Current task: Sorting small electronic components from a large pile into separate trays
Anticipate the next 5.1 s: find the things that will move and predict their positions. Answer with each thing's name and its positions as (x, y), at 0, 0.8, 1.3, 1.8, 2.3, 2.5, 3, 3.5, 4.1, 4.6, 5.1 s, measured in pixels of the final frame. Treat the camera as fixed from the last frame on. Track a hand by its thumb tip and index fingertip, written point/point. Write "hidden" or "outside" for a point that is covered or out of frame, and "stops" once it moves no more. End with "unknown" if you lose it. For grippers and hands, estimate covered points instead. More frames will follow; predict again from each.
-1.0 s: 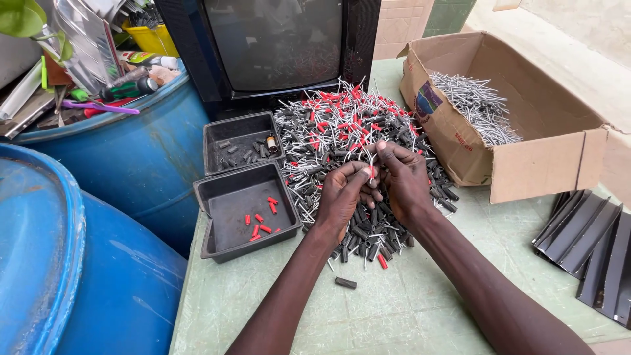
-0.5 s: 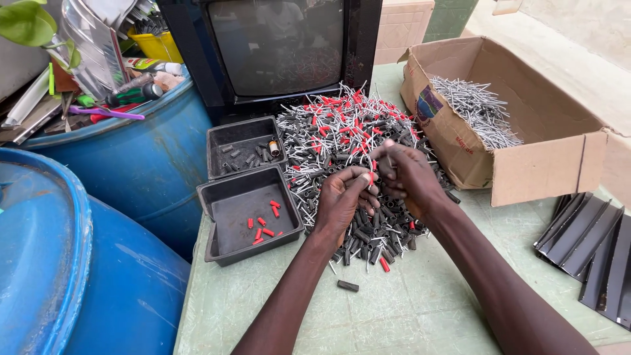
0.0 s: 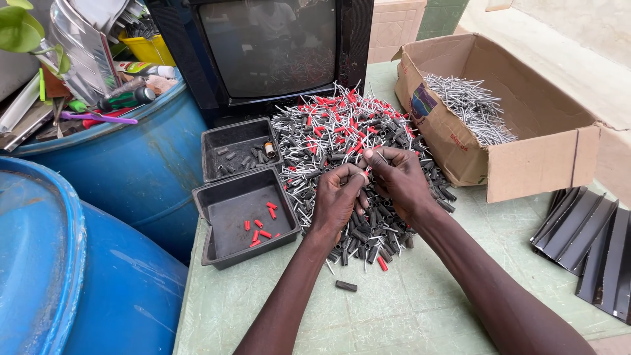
thin silver wire lead: (379, 158) (373, 162) (420, 128) hidden hidden hidden hidden hidden hidden hidden hidden
red sleeve with silver wires: hidden hidden hidden hidden (346, 170) (345, 168) (381, 173) (379, 149) (353, 160) stops
left hand: (367, 178)/(369, 184) (369, 167)/(375, 185) (274, 173)/(281, 170) (339, 172)/(349, 166) (342, 164)/(351, 161) (339, 163)/(347, 164) (311, 159)/(320, 162) (327, 169)/(331, 164) (352, 150)/(355, 146) (350, 149)/(358, 154) (351, 151)/(362, 159)
right hand: (362, 151)/(360, 165) (374, 140)/(367, 156) (414, 131)/(404, 137) (369, 168)/(373, 163) (348, 171)/(353, 190) (352, 170)/(354, 186) (374, 156)/(369, 166) (384, 142)/(384, 162) (351, 167)/(347, 167) (350, 167)/(353, 188) (357, 173)/(364, 192)

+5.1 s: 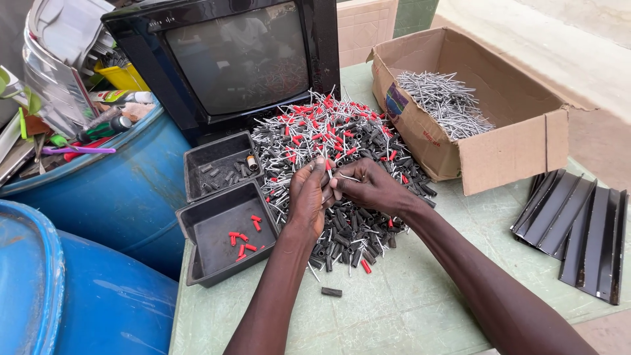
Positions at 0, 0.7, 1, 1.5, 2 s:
red sleeve with silver wires: (328, 168) (350, 177) (355, 178) (351, 175) (339, 175)
bent silver wire lead: (348, 177) (377, 148) (389, 142) (374, 145) (369, 163)
left hand: (325, 157)/(336, 164) (351, 168)/(355, 182) (355, 171)/(358, 185) (354, 166)/(358, 181) (339, 168)/(347, 180)
right hand: (328, 180)/(337, 198) (346, 147)/(352, 161) (359, 136)/(361, 150) (354, 143)/(353, 156) (378, 128)/(374, 151)

